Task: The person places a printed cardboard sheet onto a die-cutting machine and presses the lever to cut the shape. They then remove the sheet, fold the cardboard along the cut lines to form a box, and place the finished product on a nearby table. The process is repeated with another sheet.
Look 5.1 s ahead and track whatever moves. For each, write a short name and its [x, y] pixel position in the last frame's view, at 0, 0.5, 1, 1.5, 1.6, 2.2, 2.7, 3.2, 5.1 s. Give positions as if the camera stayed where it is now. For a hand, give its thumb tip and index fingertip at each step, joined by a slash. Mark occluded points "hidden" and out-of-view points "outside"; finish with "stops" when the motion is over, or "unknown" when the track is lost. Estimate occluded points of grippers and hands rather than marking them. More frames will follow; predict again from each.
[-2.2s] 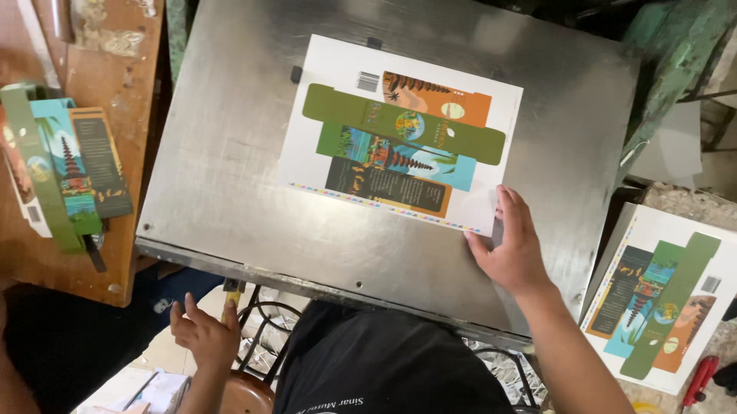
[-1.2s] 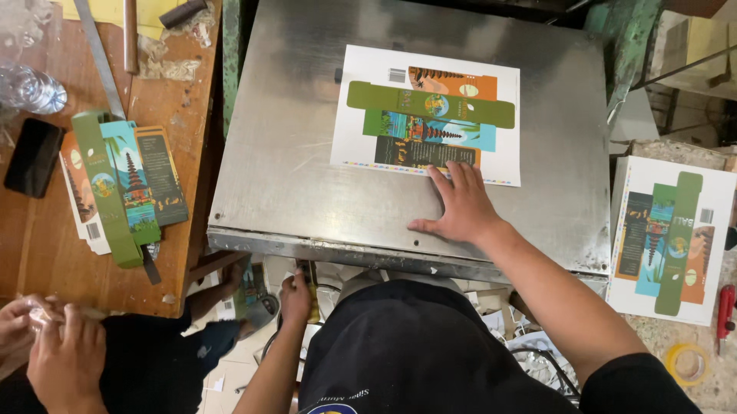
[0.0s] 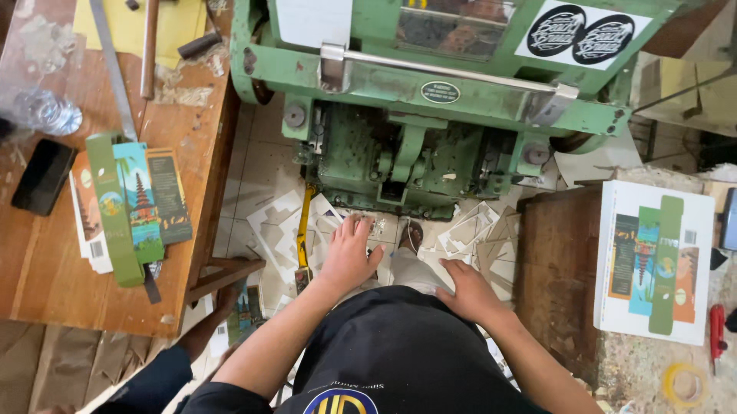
printed cardboard sheet: [429, 140] [429, 140] [434, 139] [465, 176] [471, 195] [468, 210] [451, 209] [440, 207] [490, 218]
steel press platen: [443, 46] [447, 81] [417, 161] stops
left hand: [382, 256]/[372, 227] [366, 127]/[340, 85] [351, 295]/[323, 273] [363, 205]/[339, 194] [374, 203]/[354, 200] [372, 214]/[361, 207] [359, 214]/[354, 200] [323, 206]/[313, 195] [161, 242]/[124, 262]
right hand: [439, 296]/[442, 266] [543, 168]/[560, 131] [508, 175]/[507, 179] [543, 226]/[536, 192] [553, 245]/[546, 211] [548, 273]/[536, 246] [532, 245]/[534, 224] [547, 257]/[556, 232] [577, 271]/[579, 237]

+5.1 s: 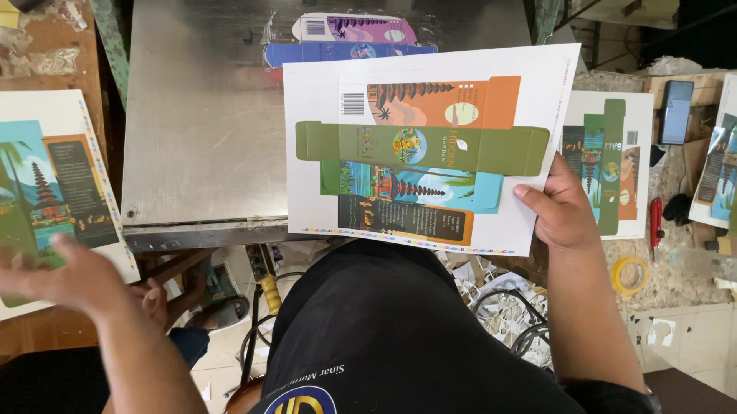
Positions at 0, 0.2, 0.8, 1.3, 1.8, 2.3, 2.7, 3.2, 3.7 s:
printed cardboard sheet: [423, 153] [416, 157] [399, 153] [380, 159] [380, 158] [373, 148] [358, 123] [355, 118] [369, 115]
printed cardboard sheet: [52, 190] [39, 215] hidden hidden hidden hidden hidden hidden hidden
left hand: [58, 245]/[14, 277] [268, 162]/[233, 140] [249, 134]/[238, 122] [224, 141]/[214, 133] [226, 141]/[216, 132] [221, 136]/[209, 131] [196, 132]/[184, 131] [188, 132]/[177, 132] [196, 140]/[186, 142]
right hand: [520, 194]/[520, 158] [516, 198]/[513, 167] [508, 214]/[505, 186] [489, 220]/[481, 189] [491, 225]/[479, 181] [507, 233]/[482, 191] [518, 269]/[483, 174] [464, 210]/[457, 160] [458, 187]/[458, 137]

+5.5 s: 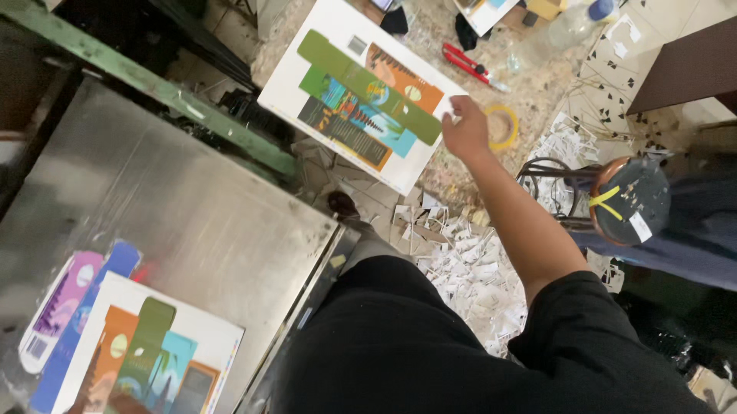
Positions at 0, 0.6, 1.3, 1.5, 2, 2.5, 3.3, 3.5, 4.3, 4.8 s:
red utility knife: [469, 66] [449, 70] [261, 164] [266, 163] [266, 163] [266, 163] [266, 163] [266, 163] [311, 163] [396, 216]
white taped backing sheet: hidden hidden hidden hidden [256, 355] [256, 355] [152, 333] [73, 347] [183, 307] [180, 303]
left hand: [140, 386]/[113, 366] [330, 247]/[339, 224] [334, 239]/[333, 213] [321, 317]/[318, 308] [278, 372]/[269, 364] [283, 393]/[273, 391] outside outside [341, 331]/[317, 320] [405, 239]/[383, 216]
right hand: [443, 117]/[447, 102] [457, 92]/[456, 79] [285, 181]/[270, 162] [334, 274]/[313, 265] [311, 317]/[294, 290] [298, 308]/[304, 308] [428, 256]/[443, 273] [339, 183]/[323, 156] [339, 158]/[338, 152] [445, 187]/[452, 141]

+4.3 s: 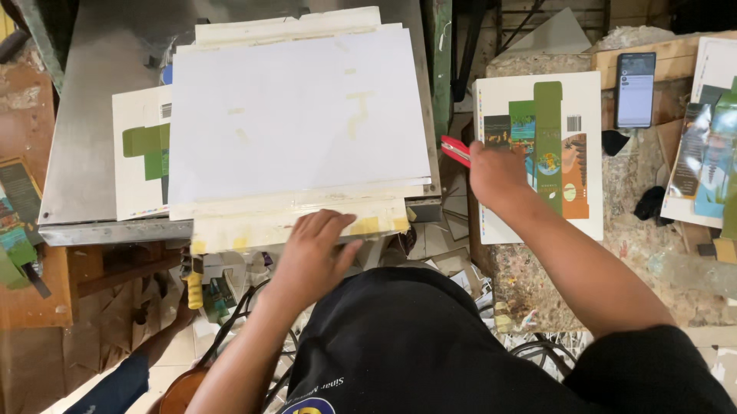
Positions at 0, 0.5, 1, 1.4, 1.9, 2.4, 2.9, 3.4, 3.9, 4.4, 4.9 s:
red utility knife: [459, 152] [469, 241] [460, 250] [483, 241] [319, 209] [164, 222] [108, 227] [67, 236] [108, 233] [133, 221] [167, 208]
yellow tape roll: [577, 279] [577, 279] [595, 275] [546, 230] [368, 196] [202, 185] [168, 187] [146, 189] [172, 199] [189, 215] [234, 235]
left hand: [359, 251]/[358, 227] [457, 260]/[459, 232] [448, 266]/[456, 250] [488, 263]/[498, 237] [353, 233]/[351, 198] [176, 216]/[174, 191] [130, 209]/[138, 202] [92, 224]/[108, 205] [123, 213]/[130, 209] [166, 221]/[157, 217] [174, 216]/[164, 191]
right hand: [477, 170]/[480, 167] [524, 264]/[568, 243] [566, 280]/[623, 271] [516, 257]/[574, 212] [349, 250]/[367, 182] [214, 236]/[190, 160] [181, 229]/[163, 160] [166, 234]/[141, 168] [205, 240]/[156, 171] [189, 265]/[190, 181] [229, 240]/[220, 230]

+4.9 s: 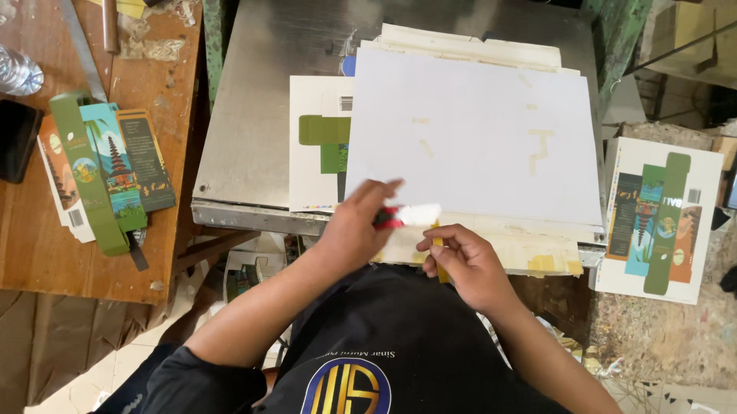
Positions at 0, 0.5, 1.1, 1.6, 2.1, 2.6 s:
printed cardboard sheet: [320, 143] [320, 143] [320, 143] [352, 149] [240, 125] [243, 165]
red utility knife: [400, 217] [302, 188] [305, 199] [318, 165] [133, 158] hidden
yellow tape roll: [439, 253] [430, 199] [440, 220] [458, 228] [453, 235] hidden
white taped backing sheet: [474, 147] [474, 147] [484, 146] [488, 149] [491, 152] [461, 154]
left hand: [390, 223]/[395, 198] [314, 204]/[294, 200] [328, 217]/[307, 210] [353, 168]/[339, 168] [215, 158]/[201, 131] [249, 236]/[241, 185]
right hand: [438, 257]/[428, 245] [370, 251]/[398, 205] [421, 259]/[420, 221] [442, 266]/[440, 230] [432, 264]/[445, 228] [386, 143]/[321, 145]

